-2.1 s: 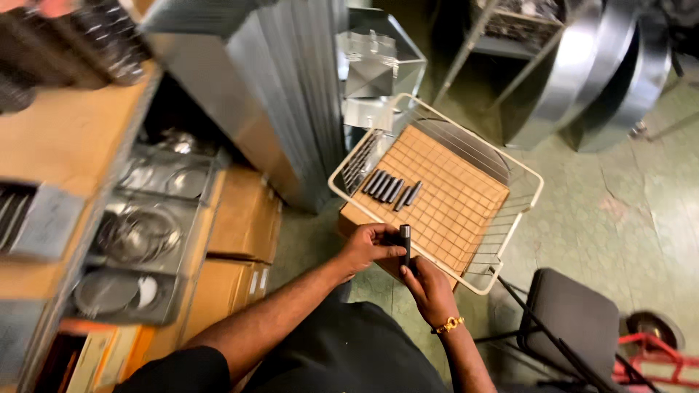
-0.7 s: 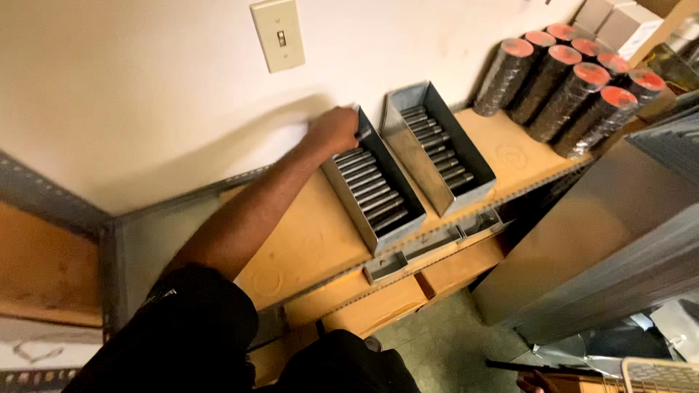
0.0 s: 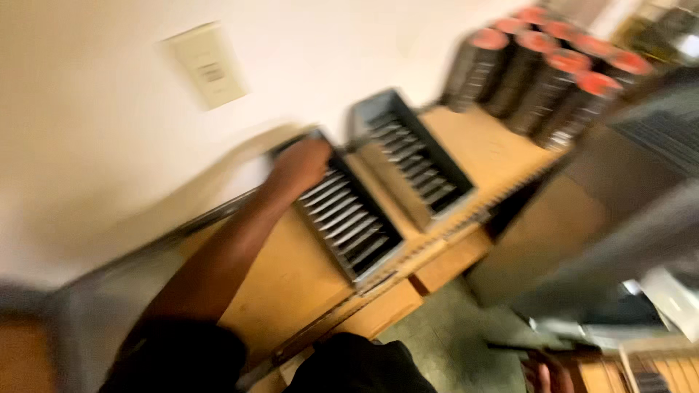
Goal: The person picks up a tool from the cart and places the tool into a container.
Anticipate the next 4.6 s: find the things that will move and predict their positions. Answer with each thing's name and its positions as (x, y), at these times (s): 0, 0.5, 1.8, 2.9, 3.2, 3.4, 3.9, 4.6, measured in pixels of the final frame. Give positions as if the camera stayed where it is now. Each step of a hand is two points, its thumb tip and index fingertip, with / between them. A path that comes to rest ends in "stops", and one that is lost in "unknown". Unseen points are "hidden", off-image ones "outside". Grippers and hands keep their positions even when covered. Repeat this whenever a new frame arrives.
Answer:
short dark metal pipe: outside outside outside (411, 277) (318, 141) (315, 143) hidden hidden
left hand: (327, 165)/(325, 161) (432, 239)/(444, 234) (521, 292)/(514, 278) (417, 278)/(419, 264) (316, 165)/(311, 143) (311, 163)/(304, 147) (293, 153)/(292, 150) (528, 270)/(528, 262)
right hand: (544, 359)/(537, 344) outside outside (487, 299)/(478, 283) (506, 302)/(496, 295) (515, 306)/(505, 300) (549, 327)/(536, 317) outside

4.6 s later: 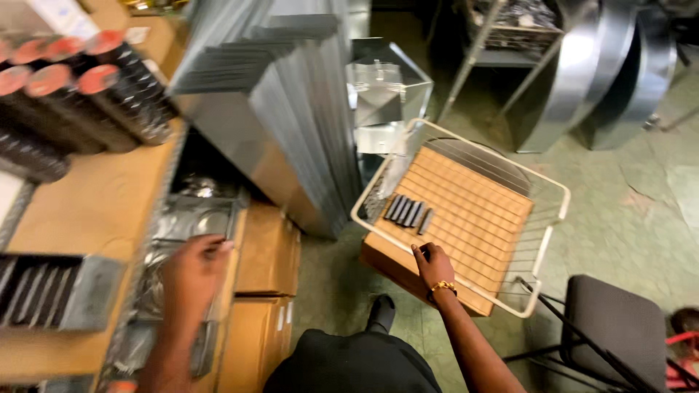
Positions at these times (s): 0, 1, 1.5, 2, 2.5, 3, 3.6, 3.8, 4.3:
short dark metal pipe: (426, 221) (426, 221) (426, 221) (423, 221) (463, 275) (437, 293) (265, 351) outside outside
left hand: (226, 251)/(224, 243) (402, 245)/(394, 243) (419, 233)/(409, 223) (430, 228)/(419, 225) (454, 277)/(455, 280) (420, 299)/(415, 288) (292, 344)/(287, 323) (151, 372)/(138, 346) outside
right hand: (413, 245)/(419, 256) (454, 263)/(462, 277) (454, 264)/(462, 279) (456, 258)/(461, 271) (471, 254)/(468, 266) (436, 281)/(438, 287) (363, 286)/(358, 277) (346, 279)/(341, 269) (353, 245)/(348, 242)

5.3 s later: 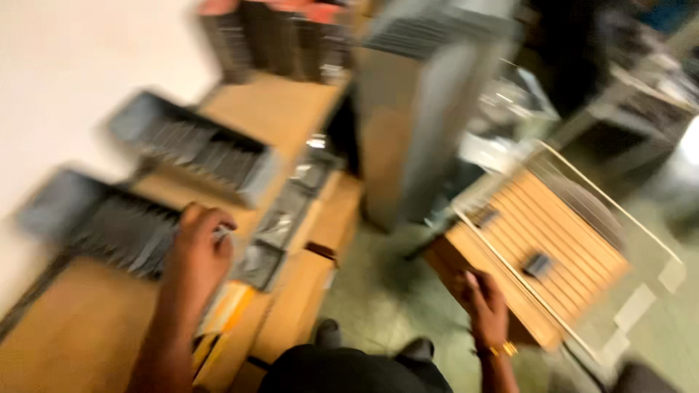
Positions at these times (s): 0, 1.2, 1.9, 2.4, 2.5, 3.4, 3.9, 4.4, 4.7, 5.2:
short dark metal pipe: (503, 223) (503, 223) (517, 265) (552, 283) (575, 305) (432, 279) (185, 227) (199, 231) hidden hidden
left hand: (224, 240)/(236, 230) (535, 272)/(525, 268) (519, 269)/(504, 268) (549, 282)/(542, 286) (569, 305)/(561, 307) (429, 291)/(428, 278) (189, 246)/(178, 235) (206, 253)/(195, 257) (193, 251)/(195, 241) (443, 267)/(451, 261)
right hand: (468, 278)/(462, 273) (626, 332)/(609, 329) (634, 325)/(617, 325) (623, 325)/(612, 324) (616, 320)/(605, 315) (456, 273)/(446, 256) (408, 246)/(394, 240) (417, 248)/(405, 241) (440, 255)/(427, 248) (541, 297)/(523, 286)

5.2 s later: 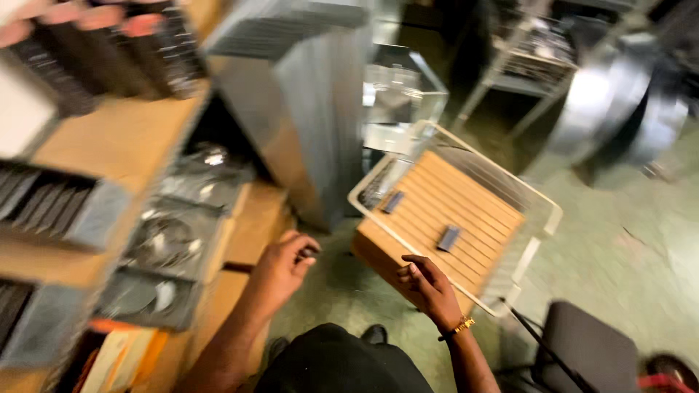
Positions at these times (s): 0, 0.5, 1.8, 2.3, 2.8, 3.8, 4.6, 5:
short dark metal pipe: (444, 237) (444, 237) (435, 242) (457, 275) (392, 262) (42, 182) hidden hidden
left hand: (310, 260)/(316, 253) (430, 263)/(425, 261) (444, 242)/(432, 243) (459, 273)/(461, 276) (398, 279)/(389, 261) (61, 198)/(34, 197) (185, 164)/(174, 163) (355, 199)/(347, 193)
right hand: (412, 267)/(401, 260) (501, 298)/(490, 291) (521, 274)/(507, 271) (491, 277)/(482, 270) (403, 259)/(403, 263) (296, 194)/(290, 197) (365, 213)/(365, 221) (447, 247)/(450, 261)

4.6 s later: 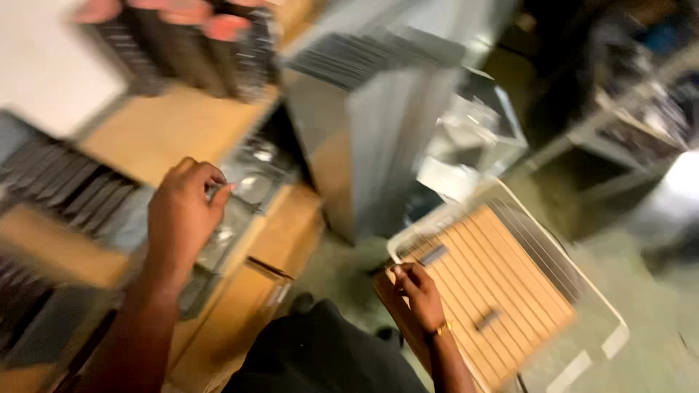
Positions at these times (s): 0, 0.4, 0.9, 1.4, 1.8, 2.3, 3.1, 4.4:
short dark metal pipe: (487, 320) (486, 322) (487, 317) (422, 274) (276, 268) outside hidden hidden
left hand: (230, 189)/(220, 187) (392, 263)/(385, 256) (429, 300)/(426, 291) (413, 291)/(408, 276) (294, 275)/(289, 255) outside (51, 276)/(51, 268) (423, 268)/(417, 266)
right hand: (398, 271)/(395, 278) (474, 315)/(472, 330) (472, 317)/(474, 330) (412, 294)/(422, 300) (345, 273)/(346, 256) (331, 223)/(336, 225) (371, 235)/(376, 250) (509, 370)/(511, 387)

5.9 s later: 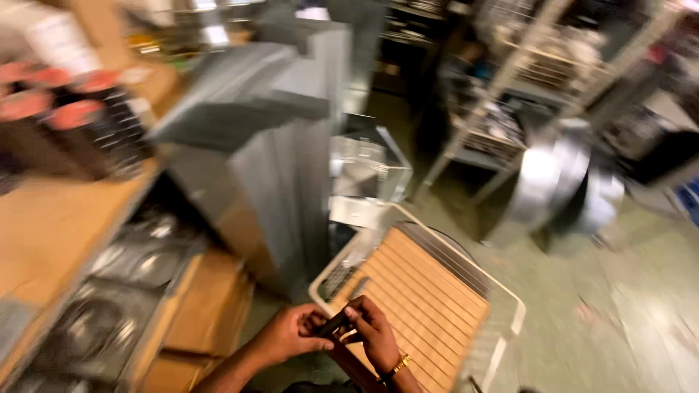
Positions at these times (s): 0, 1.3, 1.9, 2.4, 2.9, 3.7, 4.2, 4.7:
short dark metal pipe: (333, 323) outside hidden hidden hidden hidden hidden hidden
short dark metal pipe: (357, 288) (357, 288) (357, 288) (357, 288) (432, 327) (456, 343) (344, 305) outside
left hand: (332, 345)/(329, 326) outside (88, 321)/(87, 314) (379, 313)/(371, 311) (426, 337)/(422, 338) (434, 362)/(426, 353) (348, 322)/(335, 307) (85, 376)/(78, 359)
right hand: (346, 310)/(346, 316) (174, 288)/(175, 299) (265, 290)/(262, 297) (410, 327)/(401, 330) (494, 390)/(484, 391) (438, 343)/(437, 360) (353, 301)/(358, 317) (256, 316)/(258, 324)

